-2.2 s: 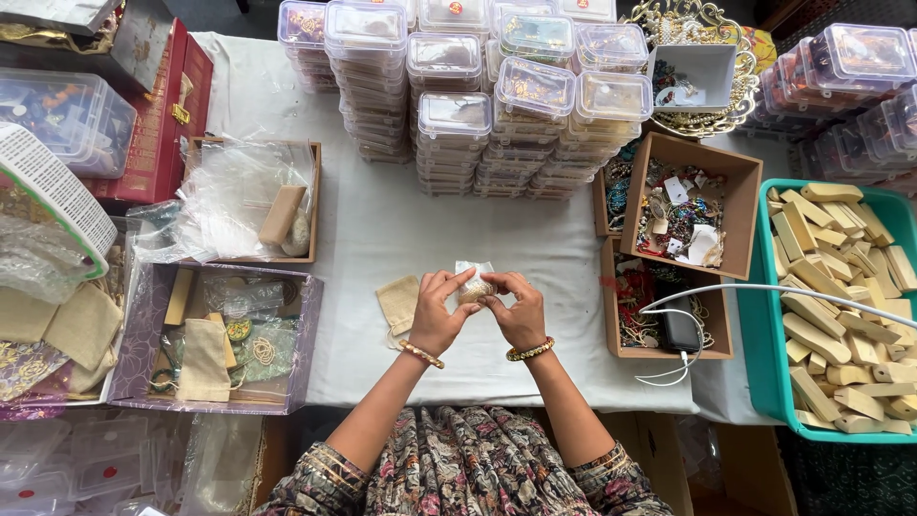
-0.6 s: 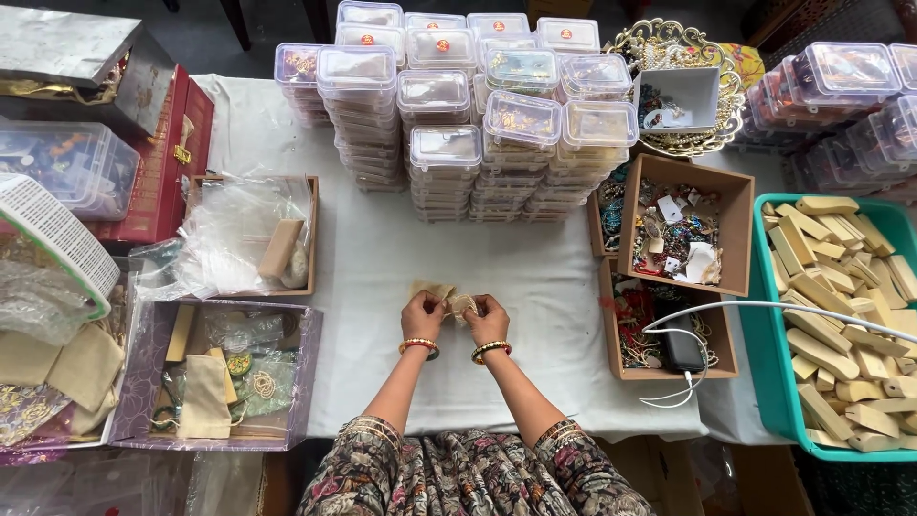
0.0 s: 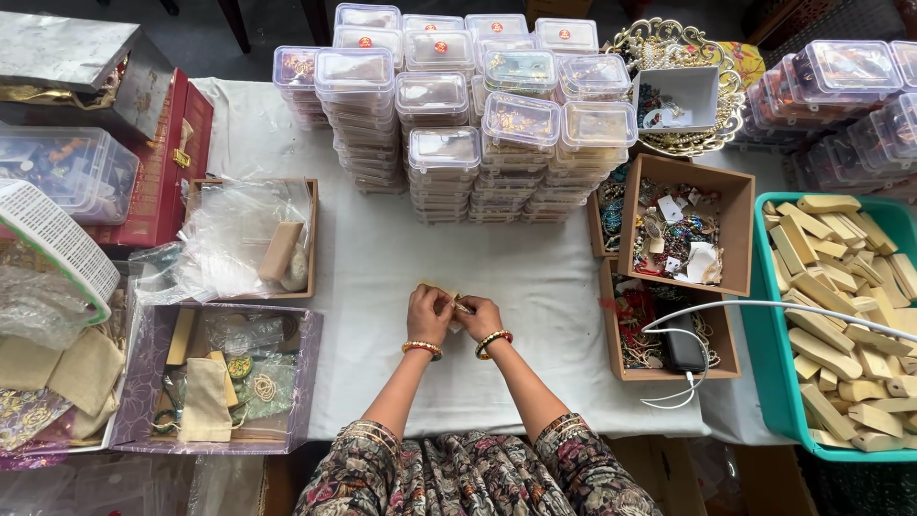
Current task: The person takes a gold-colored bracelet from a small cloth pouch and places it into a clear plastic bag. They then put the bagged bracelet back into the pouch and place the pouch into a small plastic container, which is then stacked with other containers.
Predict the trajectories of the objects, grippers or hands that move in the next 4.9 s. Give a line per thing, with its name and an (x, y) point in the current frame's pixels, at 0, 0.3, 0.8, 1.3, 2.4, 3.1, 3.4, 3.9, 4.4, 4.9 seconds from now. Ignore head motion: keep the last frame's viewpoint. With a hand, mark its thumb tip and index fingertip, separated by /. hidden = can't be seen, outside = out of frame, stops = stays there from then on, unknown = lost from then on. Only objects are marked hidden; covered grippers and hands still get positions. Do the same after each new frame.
beige cloth pouch: (441, 297) (443, 283) (452, 291) (450, 307) (456, 311) (457, 312) (463, 308) (458, 314) (459, 319) (447, 328)
left hand: (453, 303)/(446, 302) (455, 304)/(450, 300) (455, 293)/(449, 279) (448, 287)/(449, 287) (451, 292)/(446, 285) (456, 314)/(451, 301) (447, 313)/(462, 303) (450, 311)/(453, 292) (458, 306)/(457, 305) (443, 312)/(421, 278)
right hand: (458, 306)/(460, 300) (463, 303)/(469, 291) (469, 292)/(478, 277) (458, 294)/(469, 271) (466, 303)/(468, 294) (479, 310)/(472, 300) (484, 303)/(479, 298) (469, 316)/(463, 299) (467, 315)/(471, 298) (453, 314)/(451, 308)

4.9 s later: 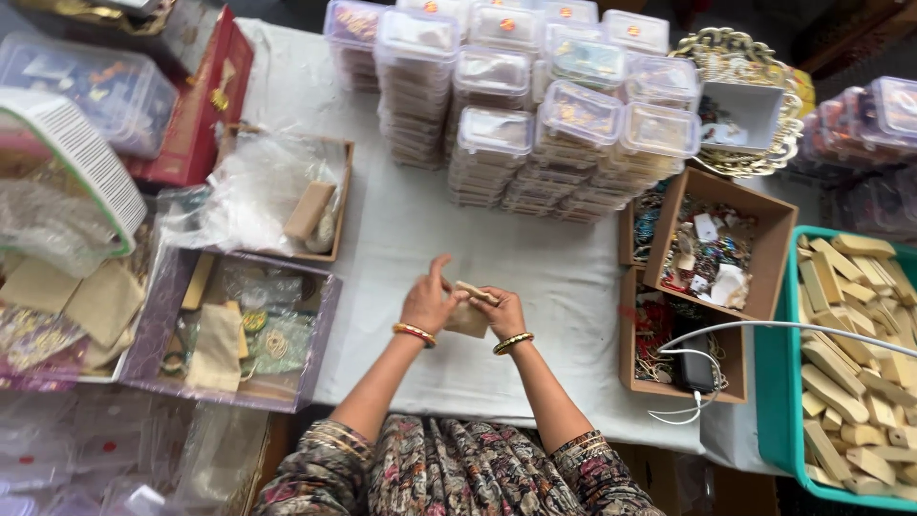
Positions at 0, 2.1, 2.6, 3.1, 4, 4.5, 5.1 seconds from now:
beige cloth pouch: (468, 311) (499, 324) (504, 330) (492, 323) (507, 316) (512, 307) (529, 273)
clear plastic container with red sticker: hidden hidden (461, 291) (469, 293) (472, 290) (483, 296) (484, 300)
left hand: (465, 295)/(447, 258) (81, 514)/(64, 473) (444, 295)/(443, 268) (460, 315)/(465, 268) (447, 271)/(463, 284) (453, 269)/(472, 248) (464, 291)/(484, 270)
right hand: (471, 298)/(469, 292) (499, 307)/(501, 303) (512, 313)/(511, 310) (498, 310)/(497, 303) (513, 310)/(509, 303) (520, 304)/(513, 305) (531, 277)/(525, 272)

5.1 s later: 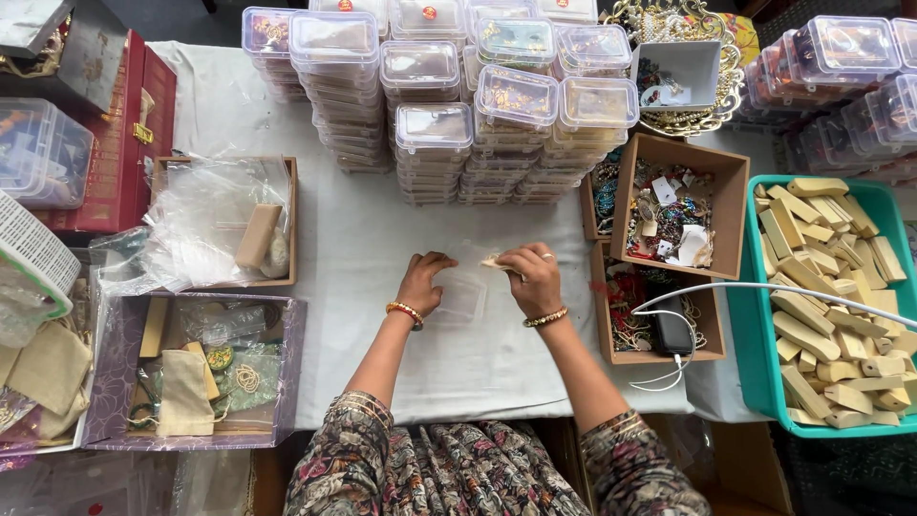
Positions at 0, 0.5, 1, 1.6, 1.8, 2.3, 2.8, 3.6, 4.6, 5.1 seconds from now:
beige cloth pouch: (499, 265) (455, 291) (461, 286) (459, 295) (460, 294) (464, 299) stops
left hand: (440, 291)/(456, 268) (430, 305)/(433, 262) (442, 302)/(457, 282) (436, 308)/(460, 276) (438, 313)/(457, 276) (444, 310)/(462, 290) (444, 313)/(462, 289) (439, 312)/(459, 286) (455, 316)/(462, 290) (446, 313)/(466, 293)
right hand: (502, 268)/(495, 264) (471, 286)/(477, 283) (474, 295)/(478, 285) (474, 302)/(466, 281) (472, 299)/(462, 291) (476, 298)/(466, 287) (478, 300)/(466, 293) (485, 294)/(474, 282) (481, 264)/(491, 221) (485, 287)/(475, 270)

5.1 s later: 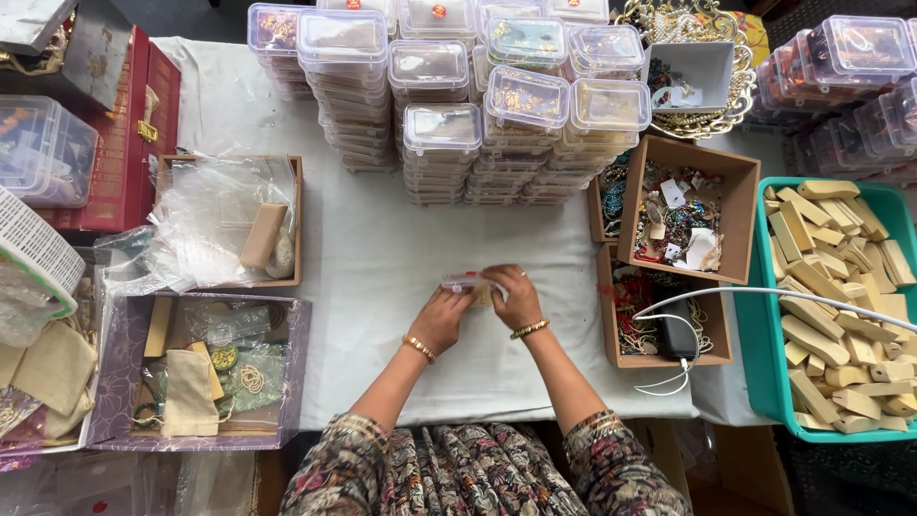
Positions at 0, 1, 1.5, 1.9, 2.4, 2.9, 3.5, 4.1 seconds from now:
clear plastic container with red sticker: (473, 292) (468, 288) (422, 195) (440, 108) (448, 105) stops
left hand: (453, 314)/(473, 294) (460, 315)/(459, 273) (412, 216)/(382, 191) (420, 107)/(394, 85) (455, 118)/(435, 73) (508, 147)/(496, 76) (404, 279)/(398, 248) (442, 307)/(443, 282)
right hand: (493, 288)/(483, 272) (479, 309)/(475, 271) (491, 301)/(516, 259) (492, 312)/(511, 273) (490, 312)/(509, 274) (491, 310)/(510, 271) (630, 232)/(626, 230) (718, 236)/(720, 231)

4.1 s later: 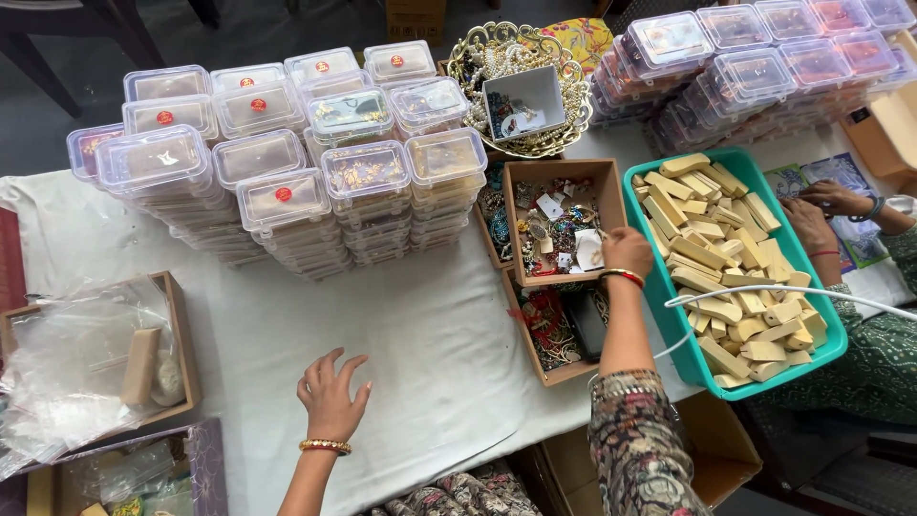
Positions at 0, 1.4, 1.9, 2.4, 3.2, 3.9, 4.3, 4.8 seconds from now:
gold-colored bracelet: hidden (399, 365) (395, 362) (396, 362) (395, 354) (407, 354) (407, 363) (426, 361)
left hand: (368, 387)/(363, 361) (390, 364)/(403, 371) (380, 353)/(389, 348) (410, 367)/(412, 366) (389, 359)/(388, 362) (394, 353)/(389, 341) (351, 365)/(341, 349) (124, 370)/(98, 360)
right hand: (615, 240)/(615, 234) (403, 359)/(396, 353) (404, 365)/(399, 363) (407, 348)/(383, 348) (411, 355)/(408, 355) (431, 326)/(390, 332) (422, 335)/(393, 339) (424, 337)/(412, 349)

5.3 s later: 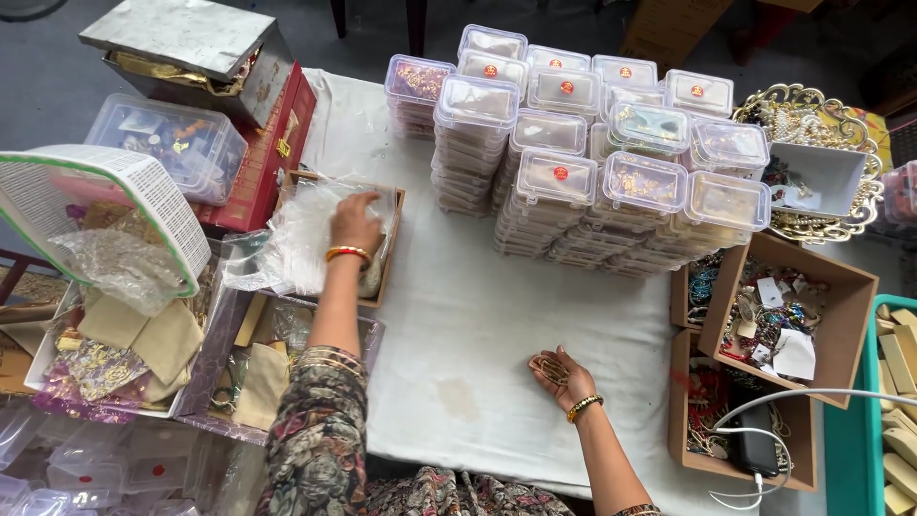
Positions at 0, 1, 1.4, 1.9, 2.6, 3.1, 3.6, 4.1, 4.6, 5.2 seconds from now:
gold-colored bracelet: (550, 368) (545, 366) (544, 358) (528, 343) (522, 345) (523, 341) (525, 335) (521, 323) (527, 320) (525, 329)
small clear plastic bag: hidden (478, 300) (487, 300) (488, 303) (489, 302) (494, 304) (501, 306) (506, 311) (525, 323) (526, 335)
left hand: (376, 217)/(377, 194) (491, 326)/(494, 323) (490, 328)/(492, 325) (496, 330)/(496, 328) (494, 331)/(500, 328) (503, 336)/(512, 328) (503, 334)/(515, 318) (504, 332)/(515, 314) (514, 345)/(532, 337) (499, 354)/(504, 342)
right hand: (561, 345)/(543, 352) (557, 345)/(542, 349) (558, 341)/(539, 340) (542, 329)/(525, 325) (537, 332)/(519, 329) (539, 325)/(519, 325) (547, 321)/(523, 321) (541, 320)/(524, 318) (556, 351)/(554, 317) (543, 357)/(546, 356)

